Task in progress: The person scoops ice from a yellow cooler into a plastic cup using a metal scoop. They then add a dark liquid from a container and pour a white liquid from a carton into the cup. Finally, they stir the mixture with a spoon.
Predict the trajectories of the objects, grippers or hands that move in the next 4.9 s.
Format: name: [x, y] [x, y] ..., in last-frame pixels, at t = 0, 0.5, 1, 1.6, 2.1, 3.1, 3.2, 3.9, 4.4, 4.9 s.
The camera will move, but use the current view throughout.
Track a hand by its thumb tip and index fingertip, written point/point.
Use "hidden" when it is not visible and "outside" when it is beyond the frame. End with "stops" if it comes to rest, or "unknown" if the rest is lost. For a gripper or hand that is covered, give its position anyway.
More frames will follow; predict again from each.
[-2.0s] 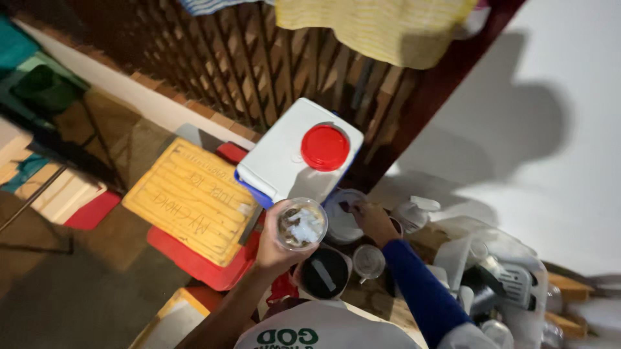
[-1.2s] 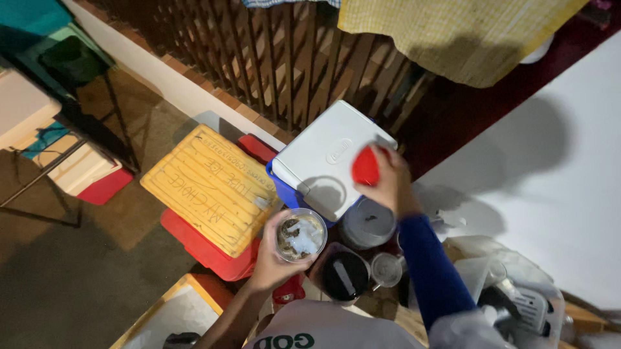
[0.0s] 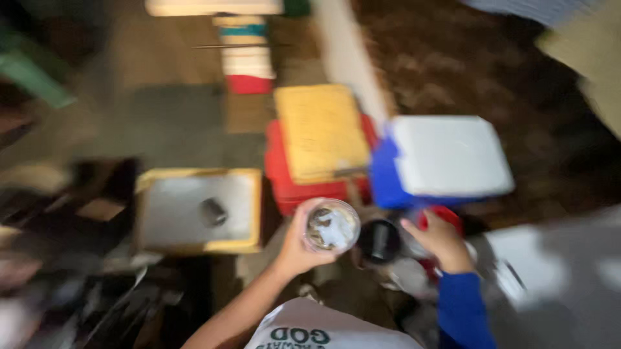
clear plastic cup of iced coffee: [331, 227] outside outside outside stops
red jar lid: [441, 219] hidden hidden hidden hidden hidden hidden hidden [456, 218] [456, 218]
left hand: [336, 253]/[321, 200] outside outside outside outside outside unknown
right hand: [403, 222]/[428, 209] outside/[175, 325] outside outside outside outside outside outside outside outside

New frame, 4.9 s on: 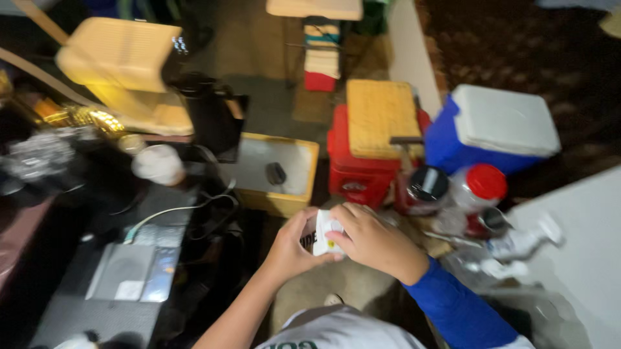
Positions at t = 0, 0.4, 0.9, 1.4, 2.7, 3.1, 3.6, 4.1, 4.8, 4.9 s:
white oat milk carton: [323, 234] [379, 215] [418, 183] [483, 219] [466, 217] [322, 193] [189, 241] [179, 296] [166, 318] [162, 322]
white carton cap: hidden [373, 200] hidden hidden hidden hidden hidden [160, 305] hidden hidden
clear plastic measuring cup: hidden hidden hidden hidden [595, 212] [445, 161] [234, 163] [132, 234] [28, 285] [28, 285]
left hand: [339, 258]/[321, 211] [370, 234]/[371, 187] [391, 151]/[417, 160] [477, 182]/[476, 178] [443, 178]/[447, 172] [299, 167]/[301, 156] [133, 238]/[136, 222] [201, 288]/[137, 312] [191, 297]/[132, 331] [190, 299]/[129, 335]
right hand: [330, 235]/[336, 219] [378, 262]/[430, 191] [478, 279]/[530, 263] outside [581, 242]/[570, 229] [413, 196]/[400, 183] [264, 174]/[248, 173] [159, 257]/[146, 243] [142, 332]/[162, 296] [134, 333]/[158, 300]

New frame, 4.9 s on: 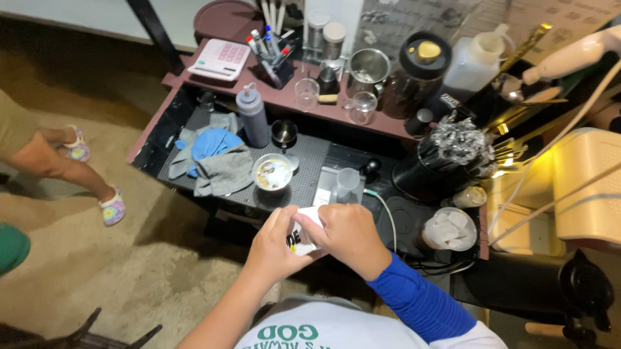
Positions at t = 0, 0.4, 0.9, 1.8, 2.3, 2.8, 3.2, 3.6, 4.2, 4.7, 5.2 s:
white oat milk carton: [306, 234] [291, 258] [311, 244] [298, 236] [294, 242] [353, 274] [400, 264] [400, 265] [296, 216] [244, 217] [235, 217]
white carton cap: hidden hidden hidden [380, 207] hidden hidden hidden [384, 190] stops
clear plastic measuring cup: [345, 185] [345, 185] [345, 185] [345, 185] [345, 185] [353, 176] [374, 169] [414, 179] [426, 212] [381, 222] [372, 222]
left hand: [323, 253]/[297, 210] [298, 281]/[311, 227] [324, 264]/[323, 213] [306, 252]/[289, 209] [301, 267]/[282, 217] [340, 298]/[330, 242] [379, 332]/[400, 322] [383, 331]/[400, 317] [311, 249]/[309, 191] [296, 244]/[301, 190] [292, 244]/[297, 192]
right hand: [299, 220]/[324, 230] [310, 257]/[314, 240] [328, 243]/[334, 229] [376, 215]/[386, 199] [347, 199]/[377, 168] [356, 189]/[367, 175] [368, 188]/[380, 170] [394, 193]/[409, 176] [346, 221]/[356, 191] [322, 226]/[328, 197] [314, 227]/[319, 198]

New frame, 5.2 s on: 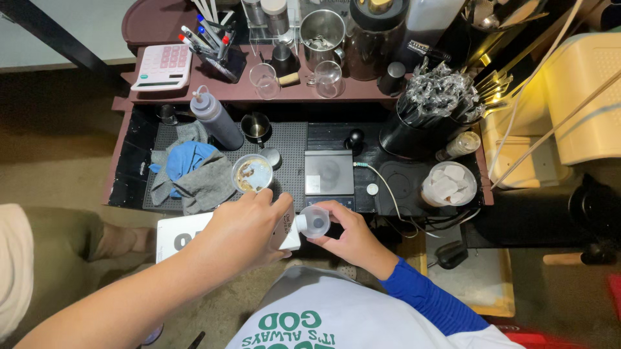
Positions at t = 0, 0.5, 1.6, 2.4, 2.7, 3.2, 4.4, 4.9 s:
white oat milk carton: [223, 236] [220, 229] [218, 225] [252, 239] [225, 267] [180, 261] [179, 253] [183, 263]
clear plastic measuring cup: [315, 221] [312, 219] [307, 218] [289, 222] [264, 208] [218, 184] [211, 183] [212, 191]
left hand: [284, 258]/[283, 205] [279, 251]/[282, 203] [276, 247]/[278, 200] [271, 260]/[251, 215] [240, 285]/[218, 239] [195, 277]/[179, 235] [190, 269]/[178, 229] [194, 278]/[180, 238]
right hand: [310, 239]/[312, 210] [306, 237]/[308, 210] [303, 237]/[303, 210] [292, 238]/[291, 213] [273, 222]/[277, 198] [242, 199]/[248, 178] [239, 199]/[239, 179] [243, 206]/[241, 185]

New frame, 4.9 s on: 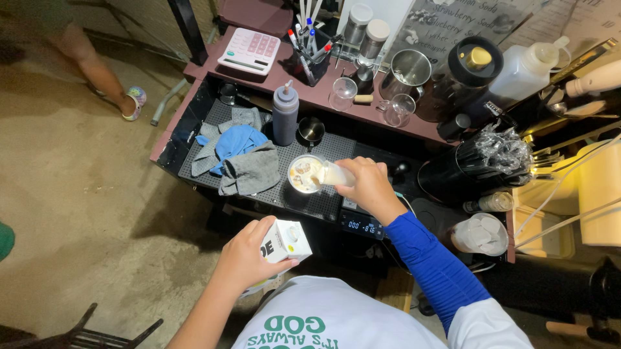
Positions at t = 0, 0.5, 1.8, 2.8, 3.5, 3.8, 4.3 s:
white oat milk carton: [280, 246] [283, 239] [290, 248] [290, 252] [289, 255] [290, 256] [300, 259]
clear plastic measuring cup: [336, 175] [338, 179] [337, 179] [336, 182] [336, 184] [338, 184] [349, 186]
left hand: [294, 264]/[275, 218] [298, 257]/[276, 213] [304, 267]/[284, 221] [304, 271]/[284, 226] [302, 274]/[283, 228] [304, 277]/[284, 229] [312, 278]/[293, 229]
right hand: [337, 189]/[337, 167] [339, 193]/[339, 171] [339, 193]/[338, 169] [337, 197]/[335, 173] [338, 198]/[335, 174] [341, 197]/[336, 174] [357, 199]/[345, 174]

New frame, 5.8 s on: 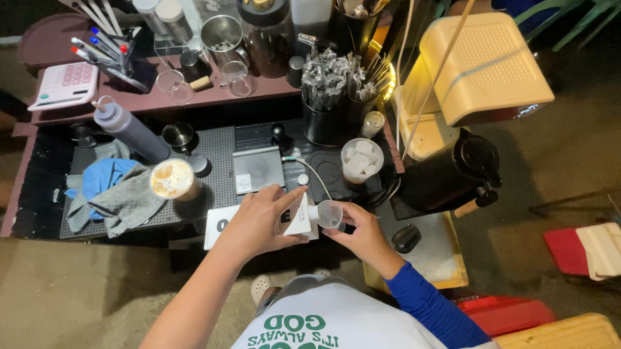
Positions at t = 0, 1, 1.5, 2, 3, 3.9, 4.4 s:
white oat milk carton: [260, 222] [256, 209] [259, 203] [262, 204] [272, 208] [300, 234] [292, 239]
clear plastic measuring cup: [330, 214] [331, 216] [333, 216] [335, 215] [349, 210] [377, 161] [380, 157]
left hand: [301, 244]/[303, 186] [304, 240]/[314, 186] [305, 237]/[320, 186] [306, 238]/[324, 188] [323, 237]/[333, 178] [313, 247]/[298, 194] [307, 250]/[289, 200]
right hand: [326, 230]/[328, 203] [328, 233]/[329, 207] [327, 233]/[329, 207] [328, 233]/[331, 206] [341, 226]/[345, 203] [373, 175]/[383, 150] [377, 171]/[387, 146]

